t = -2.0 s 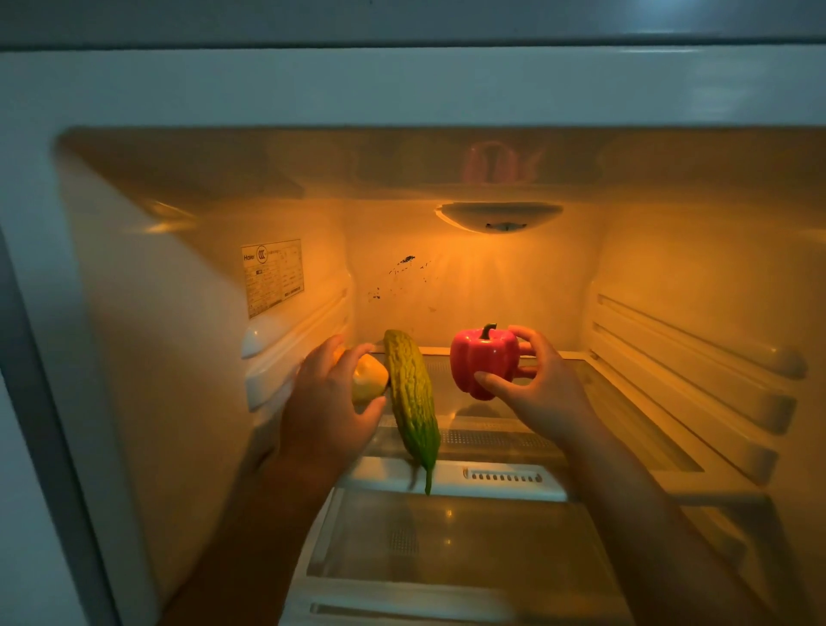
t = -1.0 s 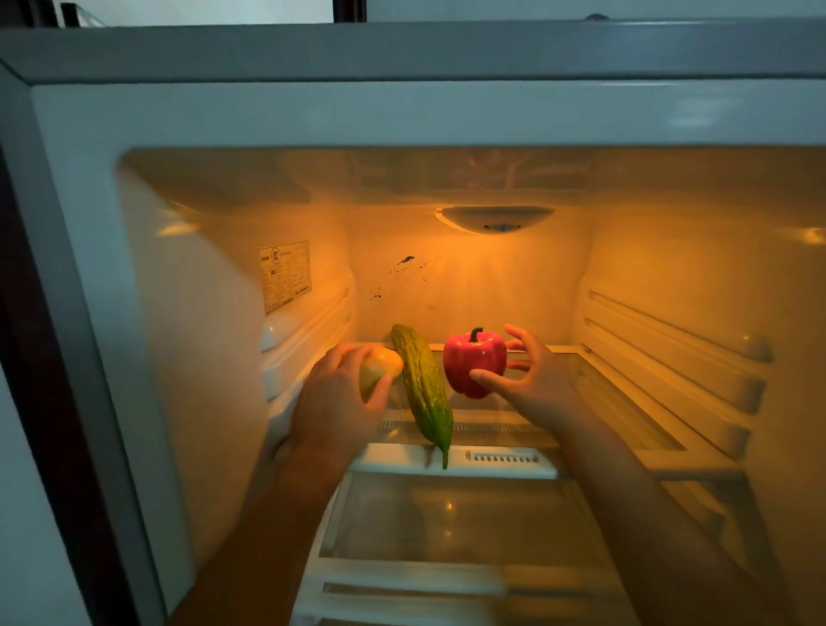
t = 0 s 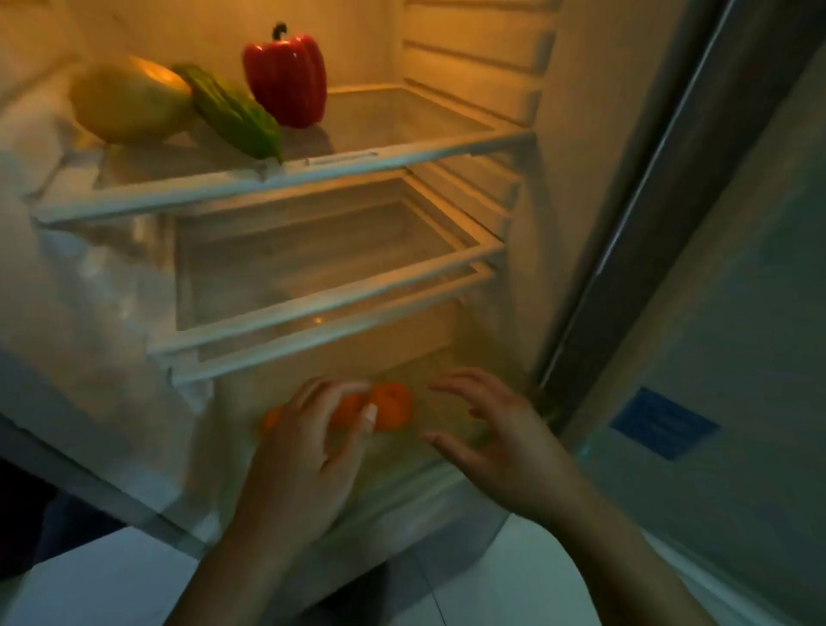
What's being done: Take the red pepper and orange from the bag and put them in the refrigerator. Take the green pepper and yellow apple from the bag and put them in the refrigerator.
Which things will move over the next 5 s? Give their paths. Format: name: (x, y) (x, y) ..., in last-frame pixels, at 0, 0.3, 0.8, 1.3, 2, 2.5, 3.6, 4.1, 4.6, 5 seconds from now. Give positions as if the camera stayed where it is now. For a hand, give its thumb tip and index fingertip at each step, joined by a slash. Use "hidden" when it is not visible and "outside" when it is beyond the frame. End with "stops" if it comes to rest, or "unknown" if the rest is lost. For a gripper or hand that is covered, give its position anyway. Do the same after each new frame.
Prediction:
red plastic bag: hidden hidden hidden hidden (529, 389) (529, 389) (529, 389) (551, 375) (538, 390) (538, 390)
left hand: (376, 409)/(379, 393) (484, 528)/(464, 495) outside outside outside outside (730, 330)/(701, 325) (624, 350)/(603, 355) (545, 382)/(528, 384) (541, 412)/(519, 422)
right hand: (424, 435)/(422, 383) (575, 599)/(568, 538) outside outside outside outside (812, 308)/(779, 295) (649, 308)/(626, 308) (550, 346)/(533, 349) (540, 397)/(523, 397)

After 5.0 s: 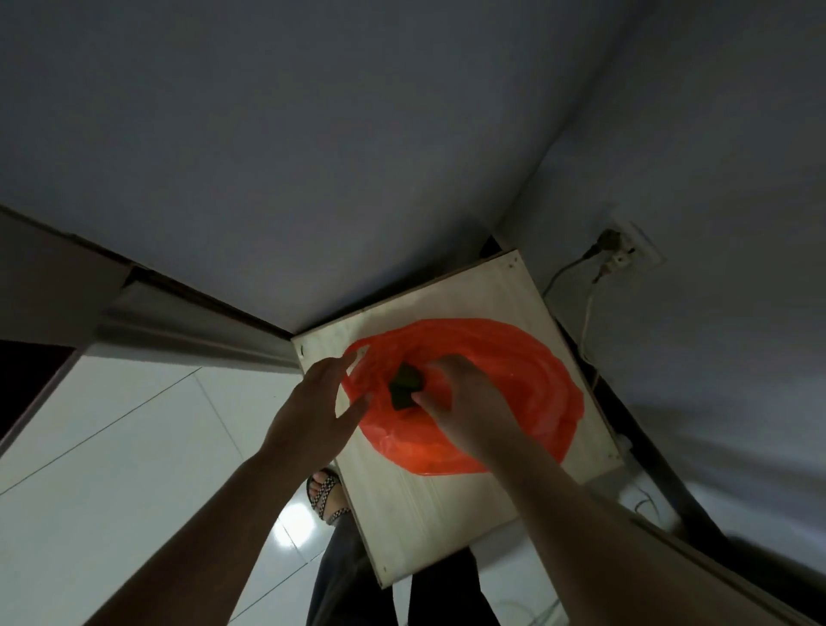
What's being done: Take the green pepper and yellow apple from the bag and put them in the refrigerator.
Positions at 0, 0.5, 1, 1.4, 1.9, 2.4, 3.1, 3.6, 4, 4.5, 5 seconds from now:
green bell pepper: (405, 386) (421, 390) (502, 357) (437, 377) (404, 409) (401, 408) (346, 490) outside hidden hidden hidden
yellow apple: (491, 421) (491, 421) (491, 421) (491, 421) (491, 421) (484, 431) (513, 484) outside hidden hidden hidden
left hand: (371, 390)/(354, 346) (363, 380)/(353, 334) (517, 375)/(484, 319) (444, 414)/(425, 331) (409, 444)/(393, 366) (408, 440)/(393, 362) (358, 572)/(306, 386) outside unknown
right hand: (412, 391)/(417, 359) (412, 413)/(433, 358) (488, 401)/(527, 351) (521, 394)/(538, 359) (508, 435)/(509, 402) (467, 448)/(481, 399) (502, 515)/(558, 384) outside unknown

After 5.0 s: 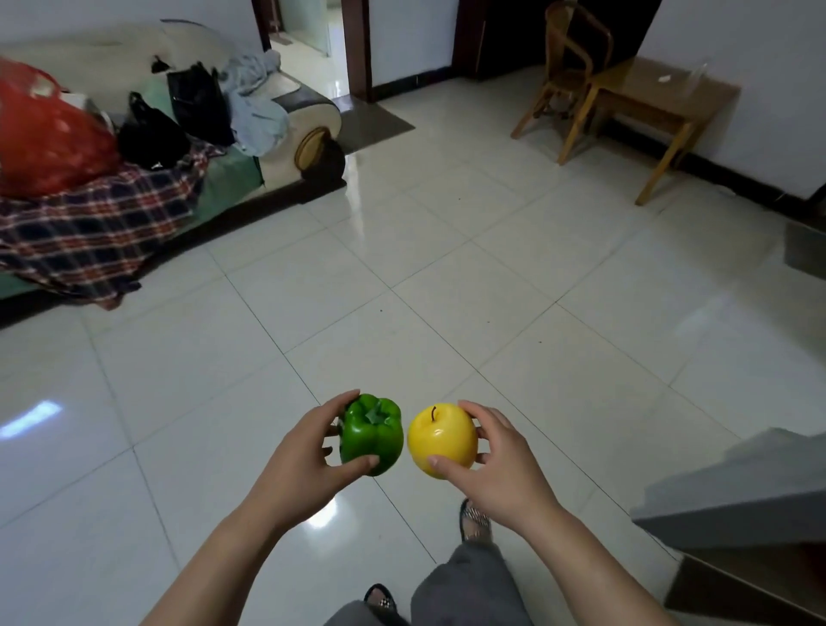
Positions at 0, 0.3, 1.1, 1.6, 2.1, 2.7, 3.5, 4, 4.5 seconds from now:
green bell pepper: (372, 434) (390, 344) (635, 196) (824, 214) outside outside outside outside outside
yellow apple: (443, 439) (448, 354) (673, 217) outside outside outside outside outside outside
left hand: (377, 460)/(362, 389) (396, 362)/(384, 310) (629, 208)/(645, 175) (810, 220)/outside outside outside outside outside outside
right hand: (429, 460)/(455, 399) (438, 368)/(460, 325) (659, 221)/(695, 211) outside outside outside outside outside outside

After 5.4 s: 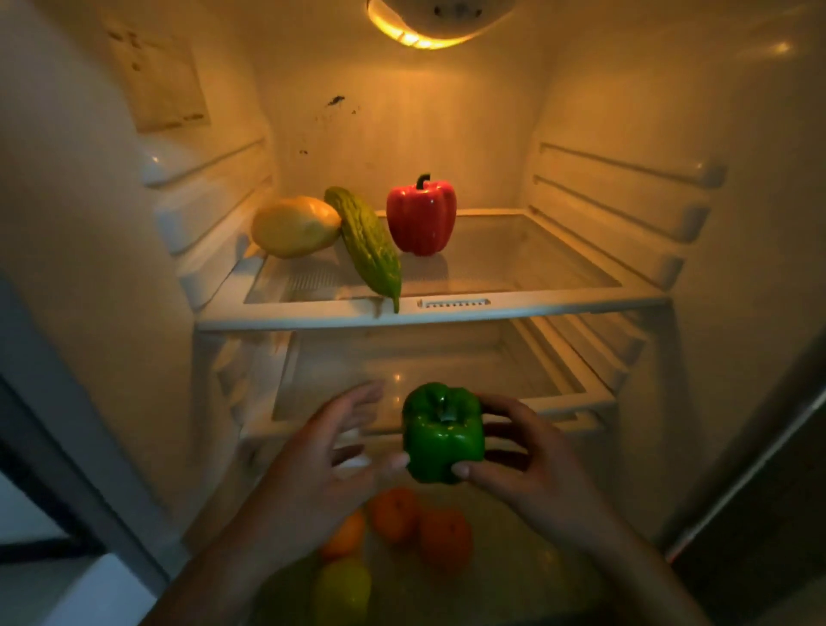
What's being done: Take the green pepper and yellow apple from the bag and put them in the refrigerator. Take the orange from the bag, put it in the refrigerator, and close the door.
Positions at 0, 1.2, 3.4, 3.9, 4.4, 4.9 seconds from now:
green bell pepper: (443, 432) (486, 224) hidden hidden hidden hidden
left hand: (408, 469)/(388, 380) (439, 213)/(431, 163) outside unknown
right hand: (453, 475)/(465, 403) (490, 225)/(511, 181) outside unknown

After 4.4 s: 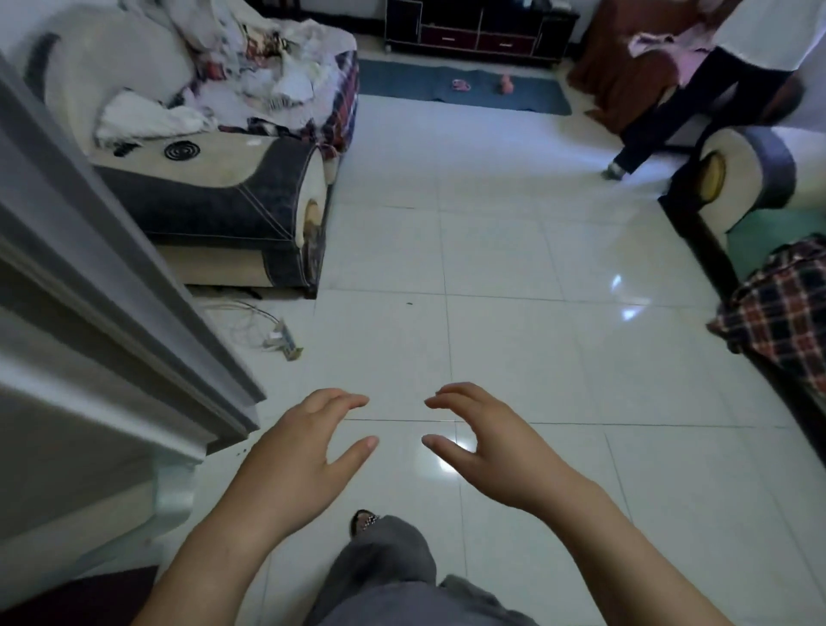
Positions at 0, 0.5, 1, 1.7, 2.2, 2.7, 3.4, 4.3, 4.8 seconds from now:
left hand: (377, 434)/(375, 391) (415, 239)/(404, 218) (394, 152)/(379, 138) (240, 116)/(217, 107) (103, 108)/(84, 144) (50, 206)/(24, 223) outside outside outside
right hand: (423, 433)/(420, 396) (442, 246)/(436, 232) (432, 139)/(419, 135) (285, 96)/(270, 99) (145, 120)/(122, 128) (45, 166)/(22, 181) outside outside outside

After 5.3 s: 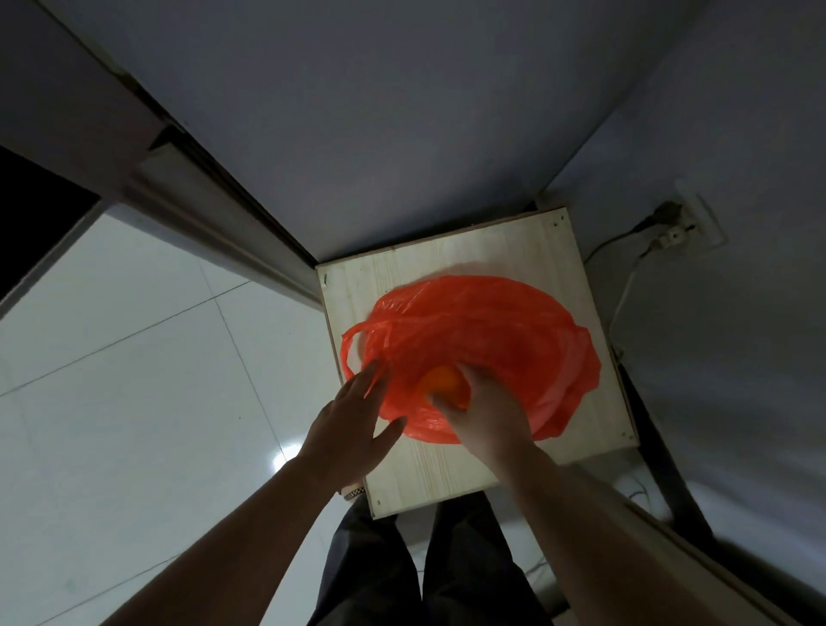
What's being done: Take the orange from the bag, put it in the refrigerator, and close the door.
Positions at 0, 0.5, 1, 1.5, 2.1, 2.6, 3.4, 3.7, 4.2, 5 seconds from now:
orange: (444, 390) (491, 300) (457, 334) outside hidden hidden hidden hidden hidden hidden
red plastic bag: (475, 358) (463, 392) (463, 392) (463, 392) (463, 392) (463, 392) hidden hidden hidden hidden
left hand: (410, 416)/(393, 361) (426, 347)/(419, 288) (463, 315)/(437, 269) unknown
right hand: (425, 391)/(447, 349) (476, 315)/(507, 256) (446, 393)/(491, 271) unknown

